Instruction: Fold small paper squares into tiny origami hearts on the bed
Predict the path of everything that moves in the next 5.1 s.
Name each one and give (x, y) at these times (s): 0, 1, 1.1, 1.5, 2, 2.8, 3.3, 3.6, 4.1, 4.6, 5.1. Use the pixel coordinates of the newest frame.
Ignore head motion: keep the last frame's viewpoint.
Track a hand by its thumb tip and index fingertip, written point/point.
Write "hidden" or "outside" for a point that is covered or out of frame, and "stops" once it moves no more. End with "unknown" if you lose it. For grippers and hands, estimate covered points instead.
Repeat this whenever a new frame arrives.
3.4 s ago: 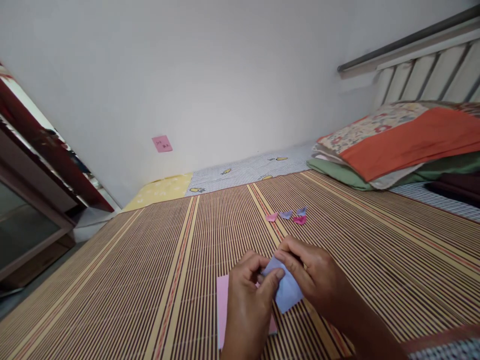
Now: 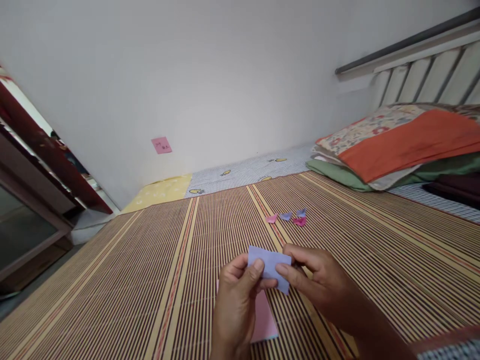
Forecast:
light blue origami paper: (270, 268) (282, 276) (286, 274) (289, 267) (279, 273) (260, 264) (260, 265) (277, 274) (283, 277) (283, 265) (293, 261)
left hand: (267, 259)/(267, 259) (294, 279)/(286, 284) (289, 275)/(284, 281) (279, 262)/(284, 274) (293, 270)/(287, 265) (261, 253)/(259, 252) (261, 252)/(263, 253) (282, 263)/(283, 269) (264, 256)/(266, 288) (293, 275)/(293, 281) (290, 281)/(280, 283)
right hand: (277, 263)/(296, 282) (279, 251)/(285, 267) (283, 247)/(288, 261) (291, 241)/(293, 255) (282, 244)/(286, 259) (264, 265)/(281, 283) (281, 242)/(282, 259) (272, 252)/(279, 271) (274, 248)/(283, 270) (283, 241)/(287, 260) (289, 236)/(292, 252)

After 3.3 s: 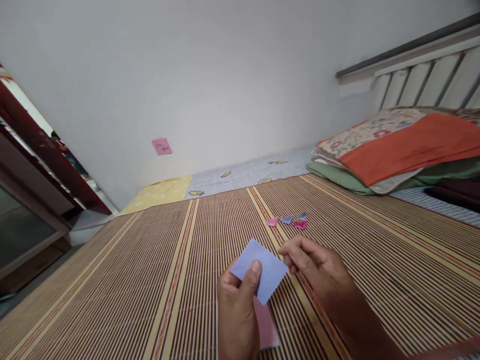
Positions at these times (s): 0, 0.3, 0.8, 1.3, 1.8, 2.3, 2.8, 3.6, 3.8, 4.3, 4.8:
light blue origami paper: (260, 271) (279, 281) (285, 285) (284, 272) (295, 267) (278, 283) (281, 287) (257, 267) (257, 269) (265, 273) (233, 263)
left hand: (262, 258)/(263, 259) (284, 269)/(285, 276) (265, 262)/(267, 296) (294, 283)/(295, 289) (292, 289)/(282, 290) (262, 261)/(267, 281) (291, 284)/(287, 282) (261, 259)/(259, 259) (264, 261)/(263, 259) (234, 254)/(244, 272) (237, 257)/(241, 252)
right hand: (282, 248)/(284, 265) (273, 258)/(281, 278) (276, 254)/(285, 277) (284, 246)/(289, 266) (290, 242)/(294, 258) (277, 251)/(293, 279) (279, 251)/(295, 276) (278, 247)/(286, 268) (272, 251)/(270, 259) (260, 250)/(265, 265) (245, 236)/(241, 255)

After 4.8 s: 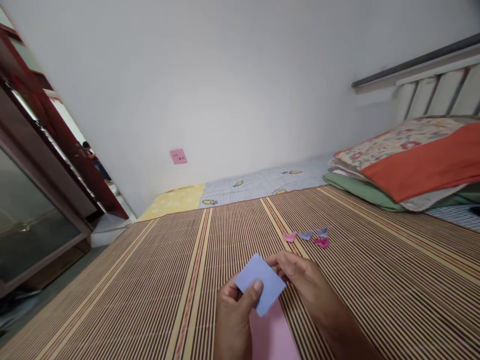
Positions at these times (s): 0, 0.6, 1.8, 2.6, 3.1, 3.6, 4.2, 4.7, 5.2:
light blue origami paper: (260, 284) (256, 273) (254, 291) (257, 286) (255, 292) (258, 296) (259, 296) (262, 285) (264, 288)
left hand: (265, 278)/(267, 271) (256, 275)/(257, 274) (255, 289)/(252, 288) (248, 290)/(254, 272) (246, 281)/(253, 273) (251, 284)/(256, 277) (255, 281)/(259, 282) (255, 279)/(257, 287) (258, 276)/(256, 288)
right hand: (273, 256)/(267, 275) (263, 277)/(267, 288) (273, 282)/(265, 282) (275, 283)/(268, 279) (270, 285)/(265, 284) (271, 279)/(268, 284) (267, 277)/(269, 284) (272, 275)/(272, 280) (270, 274)/(275, 290)

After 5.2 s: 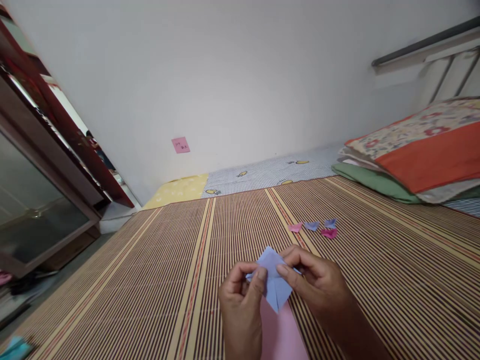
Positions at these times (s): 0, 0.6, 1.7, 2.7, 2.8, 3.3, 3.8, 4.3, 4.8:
light blue origami paper: (272, 278) (273, 284) (278, 289) (285, 290) (285, 289) (281, 291) (280, 294) (284, 297) (287, 299)
left hand: (266, 266)/(263, 278) (266, 266)/(260, 262) (275, 269)/(272, 274) (275, 274)/(267, 277) (275, 273)/(269, 276) (270, 269)/(266, 276) (270, 268)/(265, 276) (272, 272)/(269, 278) (275, 273)/(273, 280)
right hand: (278, 265)/(284, 280) (275, 268)/(285, 284) (281, 271)/(278, 270) (287, 271)/(294, 279) (287, 272)/(294, 280) (284, 274)/(293, 283) (280, 272)/(286, 276) (282, 275)/(287, 280) (282, 273)/(289, 284)

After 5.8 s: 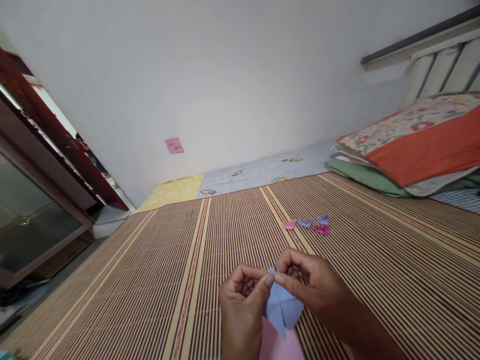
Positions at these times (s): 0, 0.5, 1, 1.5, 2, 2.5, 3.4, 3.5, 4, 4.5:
light blue origami paper: (283, 303) (283, 302) (282, 301) (287, 305) (281, 302) (279, 299) (267, 289) (267, 290) (266, 285) (264, 281)
left hand: (274, 273)/(268, 281) (272, 272)/(263, 273) (272, 272)/(264, 274) (276, 274)/(266, 273) (270, 271)/(259, 270) (270, 274)/(261, 267) (257, 269)/(255, 275) (256, 269)/(253, 275) (253, 267)/(253, 273) (252, 266)/(253, 272)
right hand: (272, 272)/(284, 283) (274, 273)/(283, 284) (275, 273)/(283, 283) (276, 274)/(281, 278) (273, 271)/(282, 285) (273, 272)/(285, 288) (268, 280)/(277, 291) (269, 277)/(280, 292) (272, 279)/(270, 271) (273, 275)/(270, 272)

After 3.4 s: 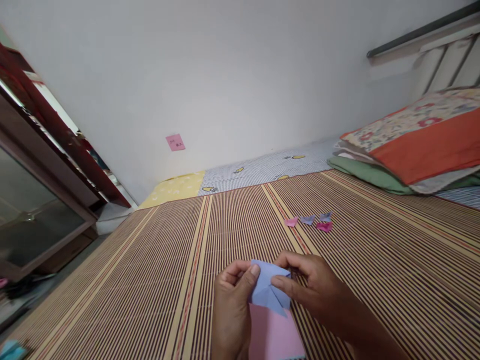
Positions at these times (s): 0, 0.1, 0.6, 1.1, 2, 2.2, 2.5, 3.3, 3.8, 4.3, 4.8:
light blue origami paper: (269, 285) (269, 285) (268, 280) (266, 277) (271, 273) (271, 273) (272, 275) (275, 276) (276, 277) stops
left hand: (259, 265)/(257, 270) (258, 265)/(255, 270) (255, 262)/(255, 268) (255, 262)/(255, 268) (264, 267)/(270, 272) (262, 267)/(269, 272) (263, 269)/(269, 272) (266, 271)/(272, 273) (265, 267)/(268, 272) (258, 267)/(258, 271) (258, 264)/(256, 269)
right hand: (270, 275)/(279, 287) (271, 273)/(282, 288) (274, 275)/(272, 267) (275, 271)/(272, 268) (275, 272)/(282, 276) (276, 272)/(280, 274) (276, 271)/(281, 273) (279, 270)/(278, 271) (274, 271)/(287, 281) (277, 264)/(281, 263) (275, 264)/(280, 274)

